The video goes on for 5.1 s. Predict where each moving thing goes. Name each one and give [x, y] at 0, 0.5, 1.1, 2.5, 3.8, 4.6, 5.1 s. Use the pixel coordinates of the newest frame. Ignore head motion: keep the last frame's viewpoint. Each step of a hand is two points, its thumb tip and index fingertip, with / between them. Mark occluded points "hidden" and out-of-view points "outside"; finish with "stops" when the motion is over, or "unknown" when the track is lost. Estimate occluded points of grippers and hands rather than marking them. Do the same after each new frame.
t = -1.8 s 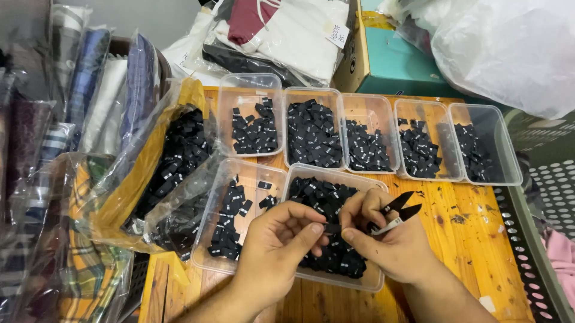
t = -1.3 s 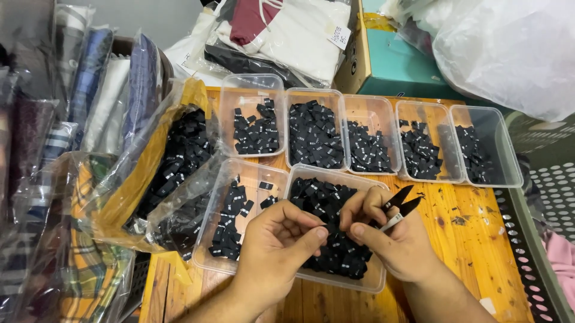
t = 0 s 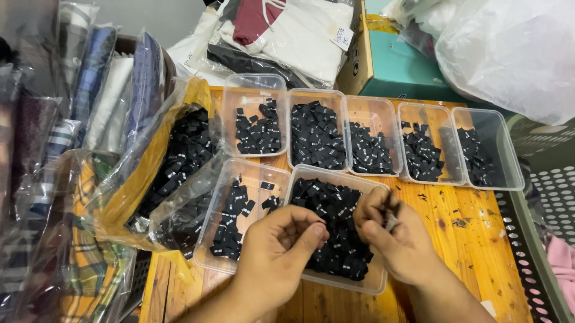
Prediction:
black thread snips: [389, 216] [354, 222] [352, 225] stops
small black size label: [322, 223] [313, 213] [312, 215] [313, 216] [314, 217] stops
left hand: [322, 228]/[324, 228] [308, 217]/[311, 215] [308, 218]/[313, 218] [309, 221]/[312, 217] [313, 222]/[312, 217] [313, 223]/[315, 219] [315, 222]/[316, 218]
right hand: [364, 225]/[376, 225] [353, 228]/[339, 216] [349, 233]/[341, 217] stops

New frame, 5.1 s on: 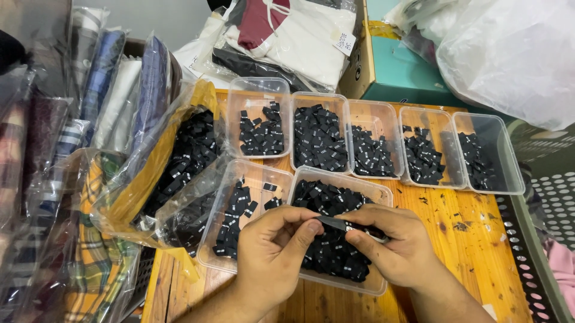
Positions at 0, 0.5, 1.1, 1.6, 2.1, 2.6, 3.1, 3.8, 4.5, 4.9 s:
black thread snips: [352, 228] [350, 228] [350, 229] [349, 229] [355, 224] [372, 210] [368, 204] [375, 218] [383, 215] [381, 214]
small black size label: [318, 219] [319, 221] [318, 223] [319, 223] [322, 220] [313, 215] [321, 220] [342, 221] [354, 217] [350, 219]
left hand: [317, 222]/[318, 218] [318, 226]/[320, 222] [320, 228]/[320, 222] [322, 229]/[322, 227] [321, 228]/[322, 218] [310, 220]/[310, 207] [316, 225]/[322, 213] [317, 230]/[336, 213] [331, 233]/[351, 217] [329, 236]/[346, 213]
right hand: [347, 234]/[339, 220] [347, 235]/[338, 219] [346, 238]/[338, 220] [347, 238]/[338, 220] [353, 229]/[343, 216] [364, 216]/[355, 201] [369, 212]/[356, 196] [350, 230]/[352, 213] [358, 219]/[359, 219] [355, 222]/[354, 214]

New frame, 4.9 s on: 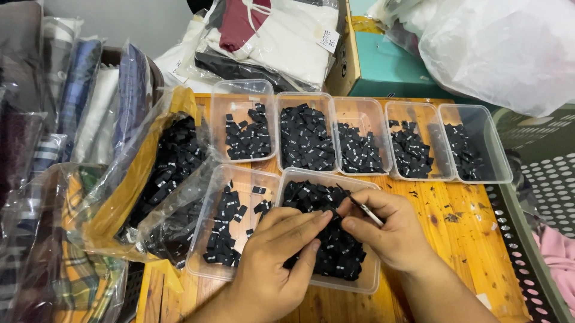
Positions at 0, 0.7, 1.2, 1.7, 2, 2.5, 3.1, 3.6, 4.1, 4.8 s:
black thread snips: [368, 212] [453, 166] [445, 170] [413, 169] [387, 200] [329, 271] [386, 210] [374, 219] [373, 225] [372, 226]
small black size label: [338, 219] [431, 164] hidden hidden hidden hidden hidden hidden hidden hidden
small black size label: hidden hidden hidden hidden hidden hidden [342, 227] [327, 228] [328, 232] [333, 241]
left hand: [314, 238]/[329, 214] [304, 218]/[311, 208] [298, 215]/[306, 207] [305, 218]/[311, 209] [287, 212]/[292, 205] [274, 211]/[275, 198] [328, 249]/[330, 212] [321, 243]/[320, 216] [318, 243]/[320, 214] [320, 247]/[330, 222]
right hand: [343, 221]/[342, 213] [434, 166]/[435, 170] [414, 172]/[417, 170] [397, 165]/[392, 154] [370, 198]/[364, 191] [335, 254]/[315, 253] [353, 228]/[349, 224] [343, 224]/[327, 213] [339, 231]/[330, 224] [340, 230]/[339, 235]

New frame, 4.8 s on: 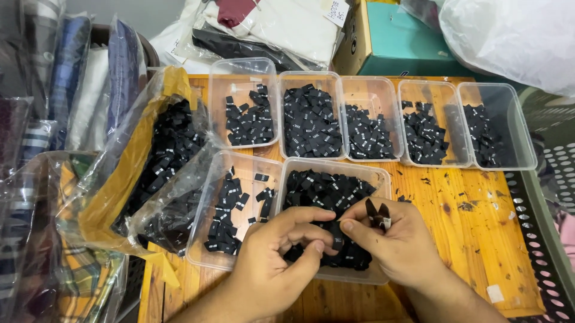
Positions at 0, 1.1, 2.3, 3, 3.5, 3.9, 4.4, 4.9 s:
black thread snips: [379, 218] [465, 170] [354, 253] [384, 225] [349, 246] [369, 258] [406, 238] [351, 227]
small black size label: [337, 235] [408, 166] hidden hidden hidden hidden hidden hidden
small black size label: hidden hidden hidden hidden hidden [326, 225] [315, 217] [307, 209]
left hand: [321, 243]/[333, 216] [284, 210]/[295, 201] [274, 211]/[291, 195] [308, 214]/[320, 215] [306, 214]/[313, 208] [328, 233]/[331, 217] [317, 225]/[312, 210] [307, 220]/[304, 191]
right hand: [344, 222]/[343, 227] [423, 165]/[425, 175] [363, 240]/[335, 226] [367, 217]/[356, 212] [348, 230]/[333, 225] [346, 223]/[336, 220] [371, 206]/[371, 196] [350, 220]/[342, 206]

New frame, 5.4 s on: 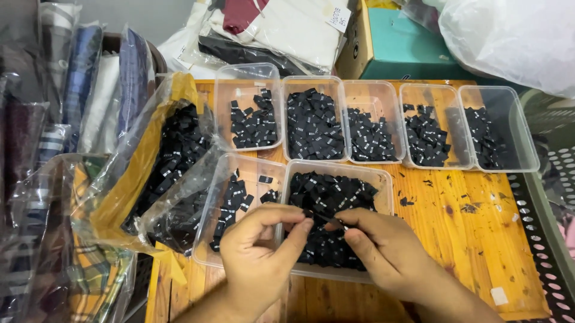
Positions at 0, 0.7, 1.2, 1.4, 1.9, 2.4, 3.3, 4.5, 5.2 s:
black thread snips: [341, 224] [339, 231] [339, 230] [350, 227] [340, 229] [336, 229] [371, 204] [367, 237] [363, 225]
small black size label: [307, 214] [303, 219] [303, 219] [306, 218] [311, 221] [311, 223] [303, 230] [330, 242] [329, 236]
left hand: [309, 223]/[302, 219] [304, 226]/[296, 215] [303, 226]/[295, 216] [305, 226]/[296, 216] [309, 228]/[303, 217] [311, 230]/[305, 219] [304, 232]/[321, 208] [331, 246]/[334, 227] [324, 239]/[320, 235]
right hand: [351, 234]/[330, 226] [342, 240]/[327, 230] [343, 237]/[329, 232] [350, 231]/[334, 225] [343, 237]/[328, 226] [341, 239]/[326, 228] [379, 211]/[354, 203] [341, 249]/[346, 251] [340, 238]/[340, 240]

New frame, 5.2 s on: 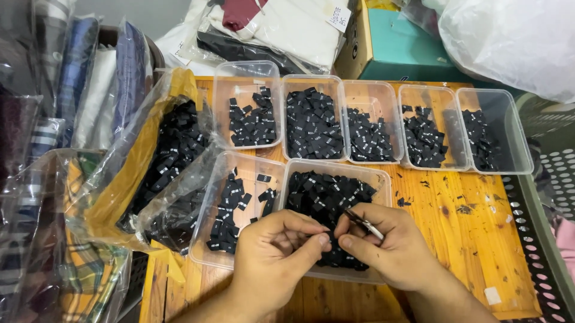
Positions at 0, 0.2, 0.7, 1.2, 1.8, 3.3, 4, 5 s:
black thread snips: [364, 224] [361, 225] [361, 231] [362, 230] [360, 231] [329, 235] stops
small black size label: [330, 235] [329, 235] [333, 242] [322, 242] [329, 242] [296, 222] stops
left hand: [325, 238]/[322, 234] [326, 240]/[321, 236] [333, 246]/[328, 241] [331, 247]/[324, 230] [333, 249]/[324, 235] [301, 229]/[287, 216] [305, 229]/[290, 220] [306, 231]/[291, 220]
right hand: [340, 237]/[340, 239] [337, 240]/[338, 241] [340, 244]/[345, 247] [345, 242]/[347, 248] [341, 243]/[346, 249] [334, 249]/[325, 244] [332, 247]/[325, 241] [334, 247]/[328, 238]

